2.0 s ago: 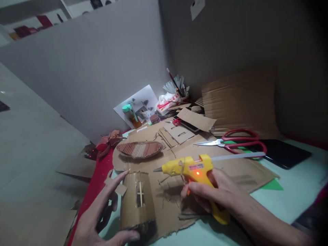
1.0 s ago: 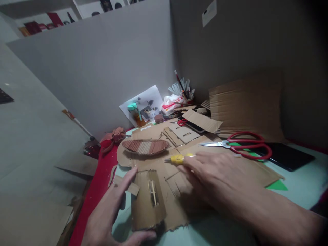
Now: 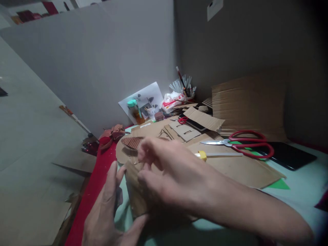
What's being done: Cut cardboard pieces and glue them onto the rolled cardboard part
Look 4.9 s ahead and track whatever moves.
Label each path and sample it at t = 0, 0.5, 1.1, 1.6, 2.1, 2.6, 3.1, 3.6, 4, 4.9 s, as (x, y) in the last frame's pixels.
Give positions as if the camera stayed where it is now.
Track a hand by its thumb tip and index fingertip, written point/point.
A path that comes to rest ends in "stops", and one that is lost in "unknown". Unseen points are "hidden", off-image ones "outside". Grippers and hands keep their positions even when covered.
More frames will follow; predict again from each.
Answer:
rolled cardboard part: (135, 192) (142, 183) (142, 185) (142, 186) (142, 187) (142, 187) (142, 187) (147, 188) stops
small cardboard strip: (133, 179) (150, 177) (149, 178) (150, 179) (151, 180) (151, 180) (152, 178) (156, 185) (157, 186) (148, 183)
left hand: (140, 202)/(113, 168) (148, 194)/(113, 163) (149, 198)/(117, 163) (150, 200)/(118, 163) (151, 202)/(118, 165) (151, 202)/(120, 164) (148, 202)/(121, 165) (153, 201)/(126, 165) (151, 200)/(130, 166) (149, 203)/(126, 163)
right hand: (148, 172)/(143, 167) (156, 176)/(158, 168) (155, 179)/(156, 171) (158, 180)/(157, 172) (157, 182)/(157, 173) (157, 181)/(157, 174) (158, 182)/(157, 175) (151, 168)/(156, 168) (153, 171)/(155, 168) (162, 158)/(161, 164)

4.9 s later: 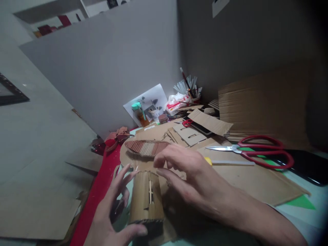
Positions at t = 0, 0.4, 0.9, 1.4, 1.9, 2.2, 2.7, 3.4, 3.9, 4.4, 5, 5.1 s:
rolled cardboard part: (146, 198) (147, 216) (149, 244) (147, 241) (146, 174) (144, 168) (141, 173) (134, 181) (136, 199) (145, 195) (153, 207) (153, 207)
small cardboard strip: (147, 192) (151, 216) outside (148, 235) (147, 172) (144, 164) (141, 169) (119, 183) (123, 194) (130, 188) (140, 203) (141, 203)
left hand: (146, 214)/(125, 169) outside/(132, 180) unknown
right hand: (160, 167)/(159, 173) (158, 175)/(156, 182) (147, 218)/(145, 200) (145, 205)/(152, 208) (155, 156)/(162, 164) (154, 156)/(164, 162) (151, 163)/(161, 170) (146, 212)/(157, 188) (151, 235)/(146, 155) (155, 232)/(150, 149) (167, 238)/(145, 177) (168, 235)/(146, 180)

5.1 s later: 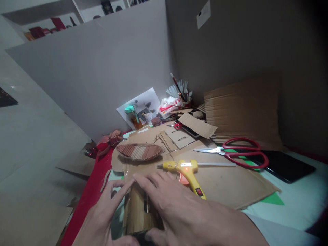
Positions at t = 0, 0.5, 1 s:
left hand: (138, 243)/(133, 180) (143, 235)/(136, 182) (143, 231)/(136, 184)
right hand: (150, 238)/(132, 184) (150, 244)/(133, 181) (192, 186)/(193, 175)

